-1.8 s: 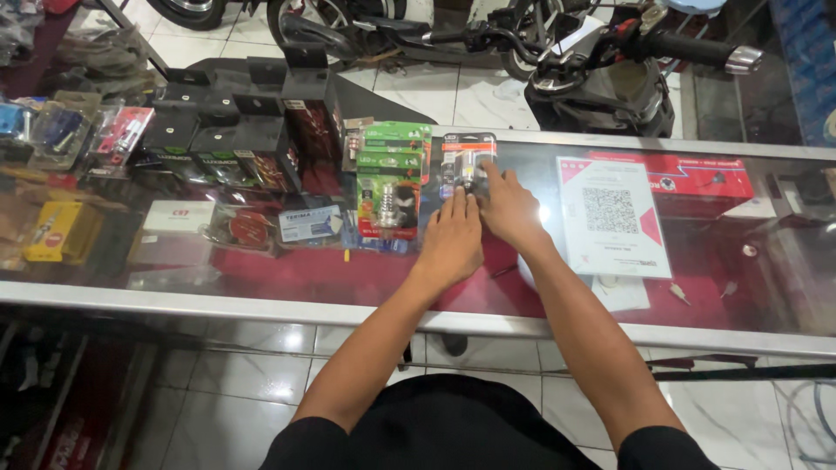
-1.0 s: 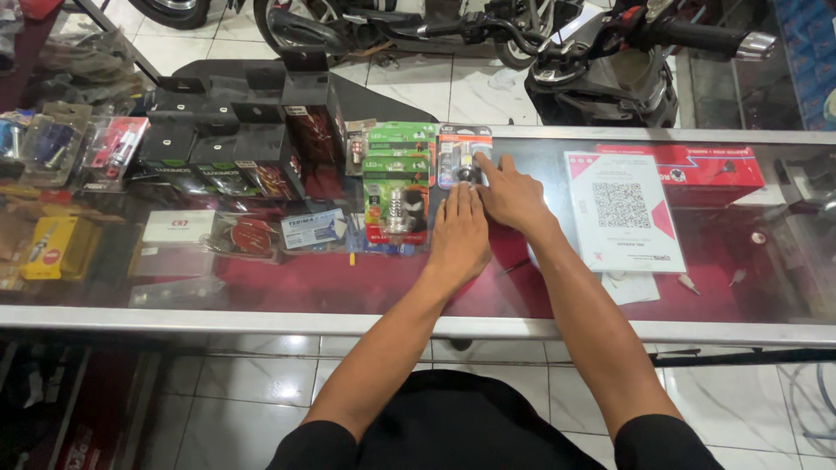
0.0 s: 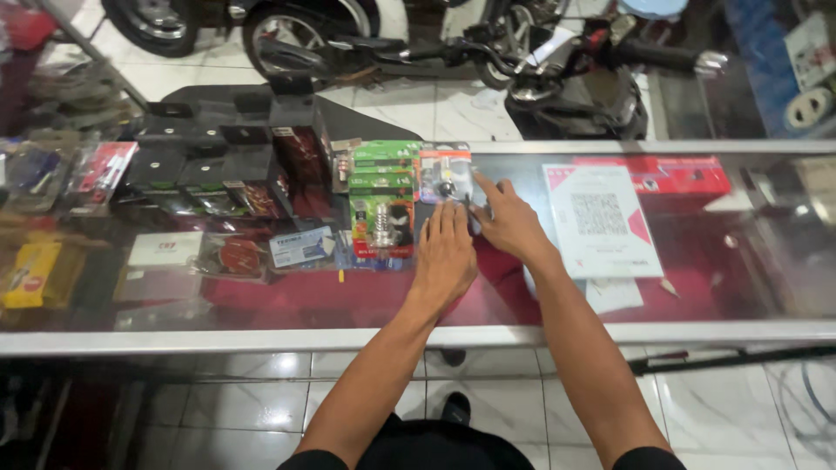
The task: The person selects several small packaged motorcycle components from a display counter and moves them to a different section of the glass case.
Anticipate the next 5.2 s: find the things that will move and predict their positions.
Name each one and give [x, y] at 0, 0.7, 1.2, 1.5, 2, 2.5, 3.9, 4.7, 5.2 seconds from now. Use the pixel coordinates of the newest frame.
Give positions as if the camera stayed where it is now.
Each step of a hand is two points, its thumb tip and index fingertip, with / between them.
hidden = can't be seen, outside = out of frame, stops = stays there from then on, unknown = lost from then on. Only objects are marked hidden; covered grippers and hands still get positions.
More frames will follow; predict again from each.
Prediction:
left hand: [467, 240]/[459, 203] [575, 350]/[605, 315] outside outside outside outside unknown
right hand: [472, 208]/[477, 172] [587, 358]/[618, 328] outside outside outside outside unknown

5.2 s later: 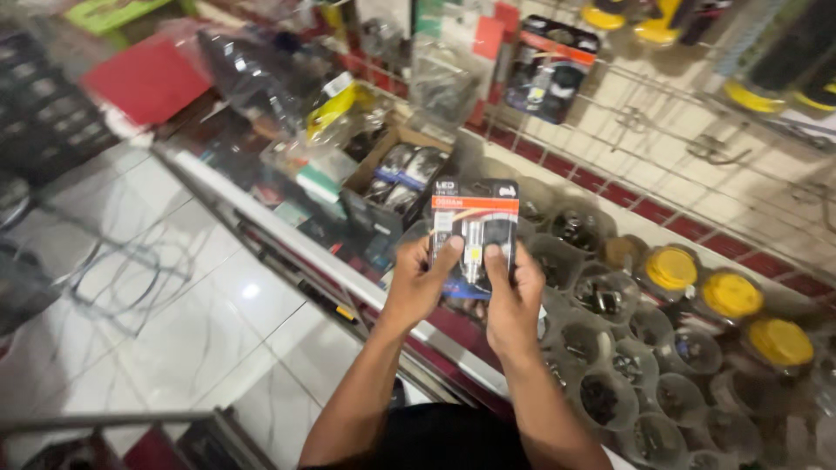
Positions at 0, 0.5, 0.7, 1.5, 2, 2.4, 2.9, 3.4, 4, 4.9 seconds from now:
black and orange Osram LED bulb pack: [474, 238] [398, 315] [343, 372] outside outside outside outside outside outside outside
left hand: [456, 243]/[466, 262] [379, 340]/[403, 354] [325, 402]/[354, 416] outside outside outside outside outside outside outside
right hand: [493, 249]/[481, 251] [418, 325]/[407, 325] [359, 382]/[346, 380] outside outside outside outside outside outside outside

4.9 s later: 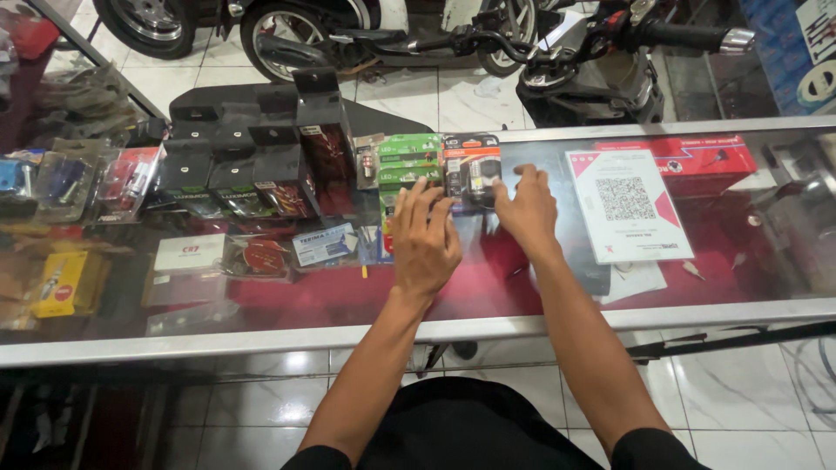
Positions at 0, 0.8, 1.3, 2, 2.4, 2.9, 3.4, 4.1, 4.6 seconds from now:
left hand: [447, 219]/[451, 199] [552, 332]/[560, 303] [652, 451]/[677, 434] outside outside outside outside unknown
right hand: [497, 180]/[516, 171] [561, 343]/[581, 309] [651, 463]/[690, 443] outside outside outside outside unknown

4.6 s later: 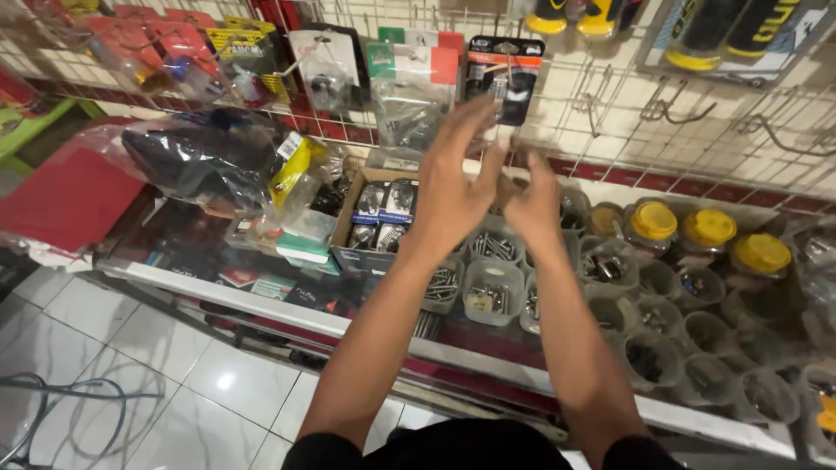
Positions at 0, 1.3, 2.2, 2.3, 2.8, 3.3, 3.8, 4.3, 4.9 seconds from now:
black and orange Osram LED bulb pack: [503, 81] [498, 87] [513, 141] [512, 142] [462, 220] [383, 316] [322, 465] outside outside
left hand: [499, 145]/[496, 104] [511, 101]/[512, 84] [516, 95]/[505, 70] [518, 93]/[504, 69] [441, 218]/[448, 222] [352, 324]/[379, 337] outside outside outside
right hand: [503, 175]/[513, 138] [505, 132]/[524, 114] [530, 165]/[528, 146] [529, 168]/[527, 149] [476, 224]/[473, 222] [389, 317]/[388, 321] outside outside outside

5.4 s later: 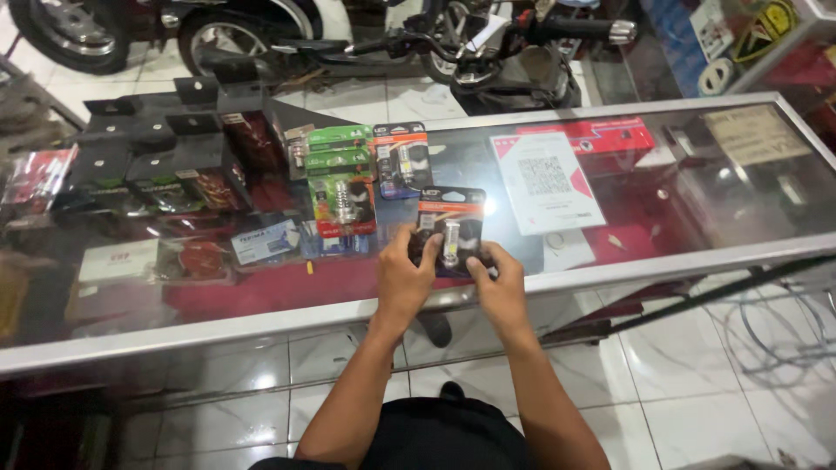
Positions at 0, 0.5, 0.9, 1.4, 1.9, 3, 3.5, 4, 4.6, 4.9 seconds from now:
black and orange Osram LED bulb pack: [449, 232] [406, 183] [396, 179] [391, 178] [388, 181] [420, 192] [420, 192] [420, 192] [420, 192] hidden
left hand: [439, 238]/[425, 230] [419, 223]/[387, 186] [417, 230]/[396, 193] [408, 241]/[401, 195] [407, 247]/[405, 197] [447, 252]/[443, 217] [498, 292]/[508, 254] [588, 352]/[614, 318] outside outside
right hand: [470, 260]/[470, 248] [431, 202]/[433, 193] [420, 197]/[421, 187] [412, 193]/[417, 182] [411, 191]/[412, 179] [457, 233]/[465, 211] [538, 309]/[554, 289] [651, 408]/[678, 394] outside outside

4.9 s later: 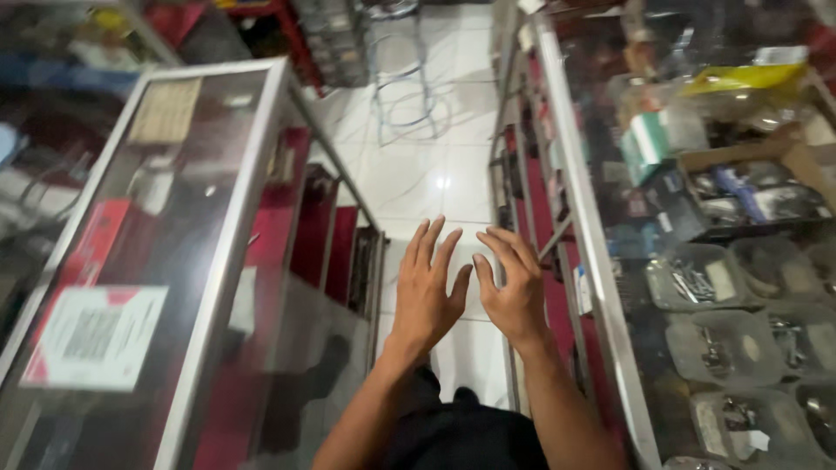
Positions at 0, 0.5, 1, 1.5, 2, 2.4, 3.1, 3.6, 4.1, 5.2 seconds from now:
clear parts bag marked HP with green, white and red header: hidden outside outside outside outside outside outside outside outside [656, 144]
left hand: [465, 267]/[457, 231] [537, 207]/[546, 165] [575, 172]/[599, 133] [656, 155]/[696, 111] [819, 100]/outside outside outside outside outside [644, 108]/[667, 77]
right hand: [478, 256]/[481, 233] [555, 199]/[567, 177] [601, 170]/[622, 153] [704, 166]/[736, 148] outside outside outside outside outside [657, 128]/[687, 123]

